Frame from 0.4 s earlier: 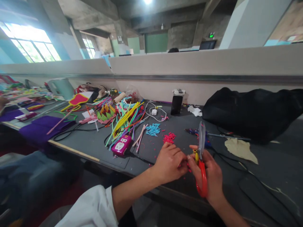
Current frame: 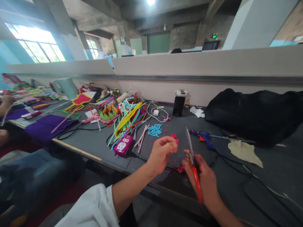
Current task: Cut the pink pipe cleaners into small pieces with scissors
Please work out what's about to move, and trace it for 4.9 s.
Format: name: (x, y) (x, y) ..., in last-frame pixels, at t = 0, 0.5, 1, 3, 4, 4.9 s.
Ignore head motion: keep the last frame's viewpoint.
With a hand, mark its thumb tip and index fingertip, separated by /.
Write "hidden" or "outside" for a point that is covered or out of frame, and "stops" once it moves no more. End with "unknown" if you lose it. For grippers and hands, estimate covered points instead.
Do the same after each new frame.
scissors with red and yellow handles: (194, 166) (185, 171) (185, 170) (215, 167) hidden (186, 166)
short pink pipe cleaner piece: (177, 142) (172, 138) (172, 136) hidden hidden hidden
short pink pipe cleaner piece: hidden hidden hidden hidden (187, 157) (173, 135)
left hand: (178, 146)/(177, 147) (174, 142)/(172, 144) (174, 143)/(172, 144) (174, 147)/(176, 147) (187, 157)/(187, 158) (175, 140)/(174, 139)
right hand: (185, 161)/(185, 153) (179, 166)/(180, 158) (180, 166)/(181, 158) (203, 164)/(201, 156) unknown

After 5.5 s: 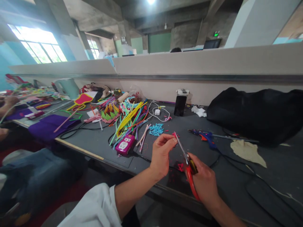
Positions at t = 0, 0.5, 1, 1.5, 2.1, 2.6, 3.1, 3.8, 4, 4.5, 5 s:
scissors with red and yellow handles: (188, 165) (201, 170) (205, 163) (200, 163) (186, 168) (186, 169) (186, 170) (200, 170) (205, 167) (206, 163) (189, 169)
short pink pipe cleaner piece: (175, 135) (181, 140) (191, 161) (183, 144) (174, 136) (174, 136) (174, 136) (180, 144) (189, 163) (192, 165) (175, 136)
left hand: (177, 140)/(176, 140) (181, 146)/(180, 145) (190, 162)/(191, 163) (183, 149)/(183, 149) (177, 141)/(175, 144) (178, 142)/(174, 142) (177, 142)/(174, 142) (181, 149)/(180, 147) (189, 163)/(187, 162) (190, 165)/(191, 168) (176, 142)/(174, 142)
right hand: (188, 165)/(184, 155) (190, 162)/(192, 153) (196, 158)/(196, 149) (191, 158)/(192, 151) (183, 164)/(184, 156) (182, 164)/(181, 157) (182, 165)/(180, 158) (191, 163)/(191, 155) (194, 161)/(194, 153) (197, 158)/(195, 151) (183, 164)/(184, 156)

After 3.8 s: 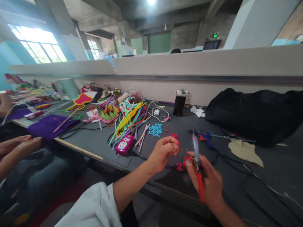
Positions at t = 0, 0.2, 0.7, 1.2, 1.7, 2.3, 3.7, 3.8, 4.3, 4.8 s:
scissors with red and yellow handles: (198, 169) (203, 166) (203, 162) (187, 168) (185, 169) (185, 169) (202, 163) (202, 163) (189, 167) (185, 169)
short pink pipe cleaner piece: (178, 144) (187, 162) (191, 164) (174, 136) (173, 136) (173, 135) hidden hidden (174, 137) (173, 135)
left hand: (179, 148)/(178, 147) (187, 162)/(185, 161) (188, 164)/(189, 167) (175, 141)/(173, 141) (175, 141)/(173, 142) (175, 141)/(173, 141) (188, 164)/(191, 168) (188, 164)/(190, 168) (175, 140)/(174, 140) (173, 139)/(172, 139)
right hand: (189, 163)/(190, 155) (192, 160)/(192, 152) (195, 157)/(193, 151) (182, 163)/(183, 155) (181, 164)/(182, 156) (182, 164)/(181, 157) (194, 159)/(192, 152) (194, 159)/(192, 152) (182, 163)/(183, 155) (181, 164)/(182, 156)

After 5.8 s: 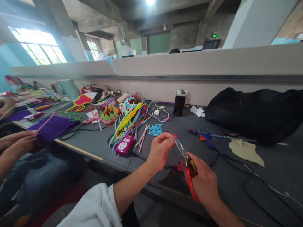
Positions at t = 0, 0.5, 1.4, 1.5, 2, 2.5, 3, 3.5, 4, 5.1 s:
scissors with red and yellow handles: (187, 166) (185, 167) (186, 167) (186, 167) (185, 168) (187, 169) (194, 166) (210, 160) (209, 160) (204, 160)
short pink pipe cleaner piece: (174, 137) (173, 136) (173, 136) (173, 136) (176, 138) (179, 145) (185, 150) (190, 160) (192, 162) (188, 162)
left hand: (175, 140)/(173, 142) (175, 141)/(173, 142) (177, 142)/(175, 143) (177, 142)/(175, 143) (178, 144)/(176, 144) (181, 146)/(178, 147) (184, 152)/(182, 151) (189, 159)/(188, 159) (191, 160)/(191, 160) (188, 161)/(186, 160)
right hand: (187, 164)/(185, 154) (184, 165)/(183, 155) (184, 165)/(184, 155) (184, 165)/(184, 155) (183, 165)/(183, 156) (183, 166)/(182, 159) (184, 163)/(181, 161) (195, 155)/(196, 147) (197, 156)/(196, 154) (192, 157)/(192, 149)

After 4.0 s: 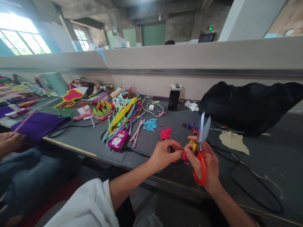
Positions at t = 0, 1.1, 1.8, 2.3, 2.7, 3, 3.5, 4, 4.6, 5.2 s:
scissors with red and yellow handles: (200, 151) (195, 151) (179, 161) (179, 160) (183, 159) (175, 169) (196, 183) (201, 178) (198, 159) (191, 152)
short pink pipe cleaner piece: (184, 154) (180, 154) (167, 130) (166, 130) (165, 130) (163, 131) hidden hidden hidden hidden
left hand: (183, 153)/(183, 152) (180, 153)/(179, 152) (169, 135)/(167, 136) (170, 135)/(167, 136) (166, 131)/(165, 132) (162, 129)/(163, 129) (172, 143)/(171, 144) (180, 157)/(178, 156) (176, 141)/(175, 140) (175, 143)/(174, 141)
right hand: (188, 148)/(188, 147) (184, 149)/(185, 142) (177, 157)/(176, 148) (178, 157)/(176, 149) (177, 157)/(175, 151) (171, 166)/(169, 159) (183, 178)/(178, 167) (203, 177)/(194, 161) (191, 156)/(191, 147) (186, 149)/(187, 142)

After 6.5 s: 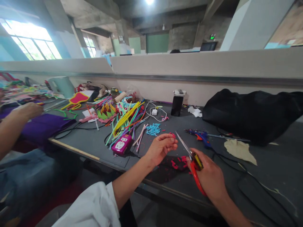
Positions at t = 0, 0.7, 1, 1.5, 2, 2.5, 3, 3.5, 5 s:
scissors with red and yellow handles: (192, 161) (189, 161) (189, 161) (188, 162) (187, 162) (188, 164) (198, 162) (198, 162) (185, 163)
short pink pipe cleaner piece: (173, 136) (173, 135) (172, 134) (171, 135) (171, 134) (171, 136) (184, 157) (185, 159) (170, 135)
left hand: (175, 140)/(174, 138) (174, 139)/(172, 137) (174, 139)/(172, 138) (173, 139)/(171, 138) (172, 140)/(170, 138) (171, 138)/(169, 137) (182, 158)/(186, 159) (184, 158)/(184, 161) (172, 140)/(170, 140)
right hand: (191, 158)/(191, 150) (191, 161)/(187, 152) (192, 161)/(187, 152) (190, 161)/(186, 152) (189, 160)/(186, 151) (189, 161)/(185, 154) (188, 159)/(193, 149) (189, 158)/(190, 148) (184, 163)/(183, 153)

